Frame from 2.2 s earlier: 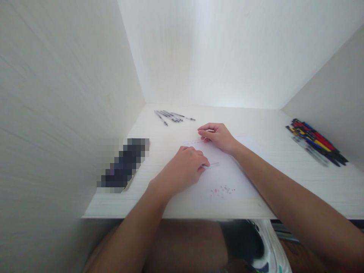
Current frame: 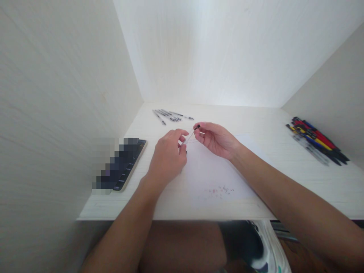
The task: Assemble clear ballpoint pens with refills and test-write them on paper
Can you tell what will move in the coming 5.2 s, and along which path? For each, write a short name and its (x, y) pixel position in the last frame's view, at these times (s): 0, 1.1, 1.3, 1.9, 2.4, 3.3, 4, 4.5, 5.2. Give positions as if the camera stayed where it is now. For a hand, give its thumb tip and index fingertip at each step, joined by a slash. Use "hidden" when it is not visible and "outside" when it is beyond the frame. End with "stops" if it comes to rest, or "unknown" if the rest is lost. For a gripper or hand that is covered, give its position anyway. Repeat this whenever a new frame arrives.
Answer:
pen lower barrel with grey grip and refill: (184, 144) (186, 145) (183, 162) (184, 165) (182, 158) (208, 110) (203, 113) (201, 120) (204, 125)
clear pen upper barrel with black clicker: (196, 127) (192, 133) (189, 131) (179, 134) (179, 132) (200, 149) (197, 149) stops
left hand: (182, 145)/(188, 136) (183, 144)/(189, 135) (185, 142)/(186, 131) (183, 135)/(178, 123) (183, 135)/(178, 124) (202, 159)/(199, 137) (204, 157)/(201, 142) (204, 156)/(201, 142) (203, 156)/(201, 145)
right hand: (198, 125)/(199, 125) (195, 128)/(198, 130) (192, 133)/(193, 135) (193, 159)/(182, 163) (191, 156)/(185, 161) (206, 114)/(210, 111) (199, 121)/(202, 117) (198, 129)/(195, 119) (204, 118)/(200, 117)

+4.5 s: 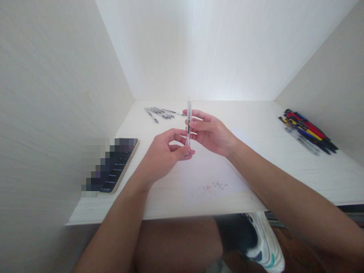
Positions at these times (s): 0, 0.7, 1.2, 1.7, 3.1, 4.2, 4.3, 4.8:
pen lower barrel with grey grip and refill: (189, 114) (193, 119) (192, 121) (193, 120) (190, 127) (187, 127) (188, 126) (195, 114)
clear pen upper barrel with black clicker: (187, 146) (188, 148) (188, 148) (188, 146) (183, 145) (179, 143) (181, 142) (180, 129)
left hand: (195, 152)/(192, 138) (195, 152)/(192, 141) (193, 154)/(192, 141) (192, 154)/(191, 140) (188, 145)/(187, 143) (189, 141)/(184, 138) (189, 139)/(187, 139) (185, 135)/(183, 143)
right hand: (188, 124)/(185, 115) (193, 113)/(190, 112) (190, 118)/(187, 116) (188, 121)/(188, 102) (195, 113)/(196, 117) (192, 111)/(195, 119) (192, 111)/(195, 118) (205, 99)/(205, 106)

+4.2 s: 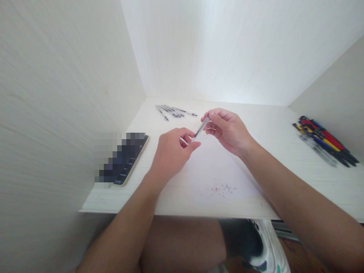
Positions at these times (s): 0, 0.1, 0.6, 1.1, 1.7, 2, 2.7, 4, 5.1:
pen lower barrel with grey grip and refill: (202, 127) (203, 126) (212, 114) (211, 113) (221, 107) (221, 108) (221, 107) (215, 111) (213, 112)
clear pen upper barrel with black clicker: (191, 143) (192, 141) (193, 129) (190, 127) (200, 121) (200, 123) (197, 120) (192, 125) (189, 126)
left hand: (200, 142)/(195, 138) (202, 139)/(198, 139) (198, 135)/(195, 142) (194, 132)/(192, 129) (195, 124)/(196, 123) (195, 125)/(196, 123) (190, 122)/(192, 122) (190, 120)/(192, 134) (186, 122)/(188, 128)
right hand: (208, 112)/(208, 119) (208, 111)/(209, 118) (222, 100)/(220, 107) (222, 99)/(219, 106) (230, 93)/(227, 102) (232, 92)/(227, 101) (233, 90)/(227, 100) (227, 95)/(224, 103) (225, 97)/(221, 104)

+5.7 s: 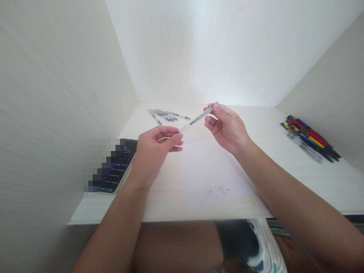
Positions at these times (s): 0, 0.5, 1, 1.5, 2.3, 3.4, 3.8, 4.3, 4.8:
pen lower barrel with grey grip and refill: (202, 115) (203, 117) (186, 124) (188, 149) (192, 155) (203, 152) stops
clear pen upper barrel with black clicker: (181, 130) (183, 131) (160, 120) (170, 125) (177, 132) (203, 122) stops
left hand: (185, 136)/(180, 133) (185, 137)/(181, 132) (166, 119)/(153, 113) (175, 124)/(164, 110) (178, 127)/(173, 120) (189, 138)/(192, 138) (189, 140)/(193, 138) (190, 143)/(193, 142) (191, 145)/(195, 152)
right hand: (212, 101)/(209, 107) (214, 101)/(210, 108) (196, 123)/(198, 123) (184, 148)/(186, 152) (184, 149)/(191, 156) (185, 141)/(201, 143) (184, 141)/(200, 144) (185, 139)/(202, 142) (186, 137)/(202, 143)

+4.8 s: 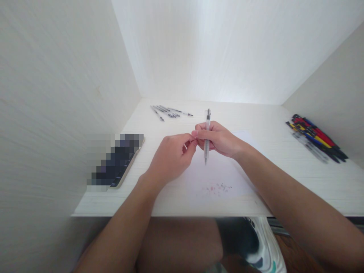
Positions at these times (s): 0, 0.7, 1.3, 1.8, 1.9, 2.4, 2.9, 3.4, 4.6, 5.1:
pen lower barrel with grey grip and refill: (206, 149) (208, 150) (215, 122) (217, 132) stops
clear pen upper barrel with black clicker: (208, 118) (207, 119) (240, 113) (235, 127) (236, 126) stops
left hand: (194, 142)/(198, 149) (194, 143)/(196, 155) (204, 166)/(198, 153) (204, 172)/(198, 152) stops
right hand: (190, 133)/(205, 140) (190, 135)/(206, 142) (212, 118)/(210, 123) (207, 133)/(207, 136) (208, 133)/(210, 137) stops

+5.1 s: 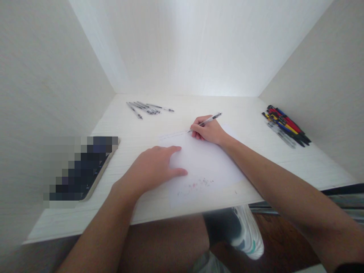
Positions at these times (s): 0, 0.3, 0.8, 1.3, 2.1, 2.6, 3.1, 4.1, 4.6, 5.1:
pen lower barrel with grey grip and refill: (198, 126) (198, 125) (198, 126) (215, 117) (217, 124) (213, 129) (213, 130) (212, 131) (209, 130) (214, 128)
clear pen upper barrel with black clicker: (215, 117) (214, 116) (214, 116) (235, 96) (211, 107) (206, 114) (206, 114) (204, 116) (201, 114) (202, 112)
right hand: (192, 127)/(194, 132) (191, 128)/(193, 133) (191, 127)/(193, 132) (213, 104)/(214, 113) (206, 112)/(205, 99) (202, 119)/(199, 107) (202, 120)/(198, 109) (200, 121)/(197, 109) (199, 121)/(197, 109) (200, 116)/(200, 123)

